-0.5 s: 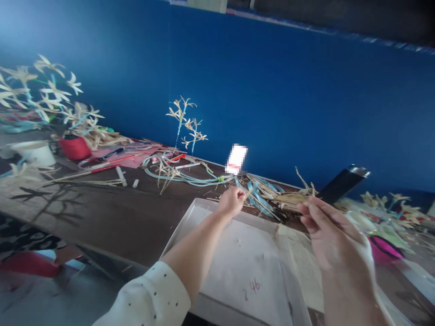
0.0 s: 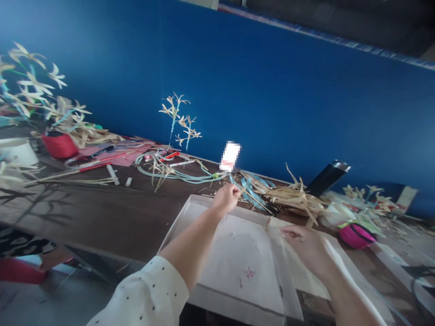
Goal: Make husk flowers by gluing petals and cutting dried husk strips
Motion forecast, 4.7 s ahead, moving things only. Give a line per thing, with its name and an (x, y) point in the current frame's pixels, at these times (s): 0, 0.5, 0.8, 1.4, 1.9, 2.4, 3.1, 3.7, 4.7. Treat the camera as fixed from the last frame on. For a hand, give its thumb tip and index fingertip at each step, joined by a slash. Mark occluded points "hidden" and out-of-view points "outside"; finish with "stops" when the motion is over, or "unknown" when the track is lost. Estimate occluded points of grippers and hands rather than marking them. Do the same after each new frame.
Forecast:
right hand: (285, 232)/(284, 231) (282, 227)/(280, 231) (269, 228)/(267, 230) (252, 222)/(249, 222) (263, 211)/(263, 213) (264, 195)/(267, 197) (262, 201)/(265, 201) (258, 202)/(261, 204) (273, 178)/(275, 179)

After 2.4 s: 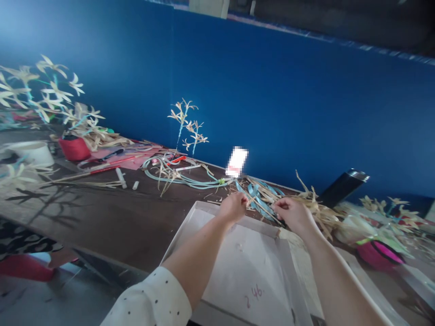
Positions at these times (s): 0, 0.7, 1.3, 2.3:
right hand: (273, 205)/(276, 207) (270, 211)/(274, 210) (267, 211)/(269, 213) (284, 187)/(285, 189)

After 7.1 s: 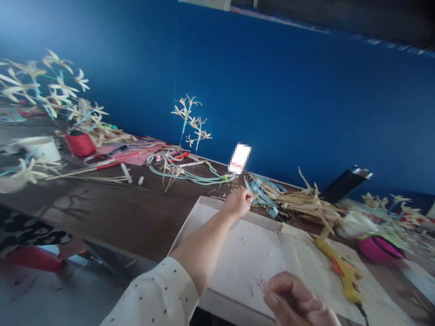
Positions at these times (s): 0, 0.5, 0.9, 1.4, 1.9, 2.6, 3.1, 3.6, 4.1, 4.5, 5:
small dried husk strip: (254, 197) (255, 196) (249, 186) (250, 186) (254, 187) (248, 185) stops
black-handled scissors: (281, 215) (281, 215) (281, 215) (281, 215) (281, 215) (281, 215) (281, 215) (281, 215) (281, 215) (278, 211) (281, 189)
left hand: (251, 198)/(251, 200) (253, 197)/(253, 199) (246, 188)/(248, 189) (250, 187)/(249, 189) (254, 190)/(253, 188) (245, 187)/(246, 189) (244, 189)/(247, 189) (245, 189)/(248, 189) stops

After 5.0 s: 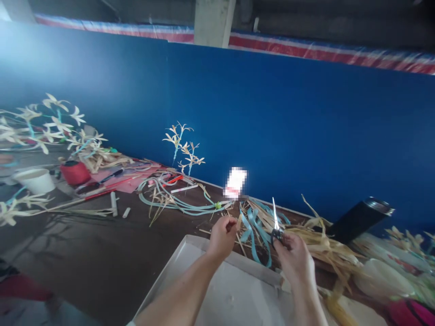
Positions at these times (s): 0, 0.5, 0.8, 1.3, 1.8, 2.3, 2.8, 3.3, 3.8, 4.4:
small dried husk strip: (239, 222) (239, 219) (248, 227) (250, 228) (248, 231) (246, 232) (248, 228) (248, 230) (250, 230) (246, 226)
black-handled scissors: (277, 228) (262, 226) (260, 229) (265, 228) (264, 229) (253, 230) (262, 232) (260, 232) (264, 232) (258, 230)
left hand: (237, 224)/(238, 225) (238, 223)/(238, 224) (248, 229)/(245, 230) (250, 232)/(248, 232) (245, 225)/(244, 229) (246, 226)/(244, 233) (249, 233)/(247, 231) (249, 232)/(245, 234) (250, 236)/(247, 235) (245, 227)/(244, 230)
right hand: (276, 238)/(280, 233) (253, 232)/(258, 221) (252, 232)/(257, 222) (257, 230)/(262, 220) (255, 231)/(262, 219) (246, 237)/(252, 223) (255, 231)/(260, 222) (253, 232)/(257, 223) (256, 231)/(263, 221) (251, 232)/(256, 220)

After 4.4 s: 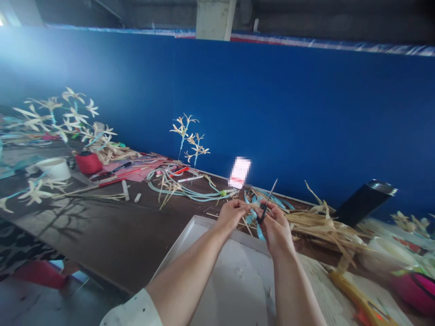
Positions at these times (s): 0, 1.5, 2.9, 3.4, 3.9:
small dried husk strip: (252, 205) (232, 192) (231, 190) (234, 191) (235, 190)
black-handled scissors: (264, 207) (246, 217) stops
left hand: (252, 205)/(250, 209) (231, 189)/(230, 192) (233, 191)/(232, 190) stops
right hand: (257, 209)/(262, 201) (240, 218)/(238, 209) stops

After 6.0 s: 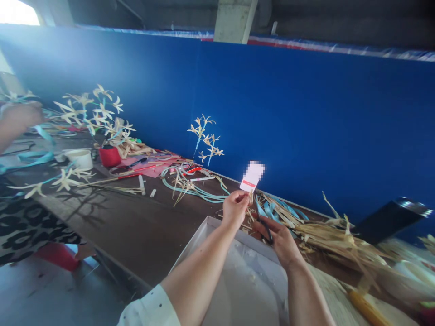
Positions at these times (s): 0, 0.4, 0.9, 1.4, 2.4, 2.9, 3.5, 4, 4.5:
right hand: (256, 225)/(253, 214) (258, 222)/(255, 212) (262, 220)/(260, 210) (262, 221)/(261, 210) (255, 225)/(251, 216) stops

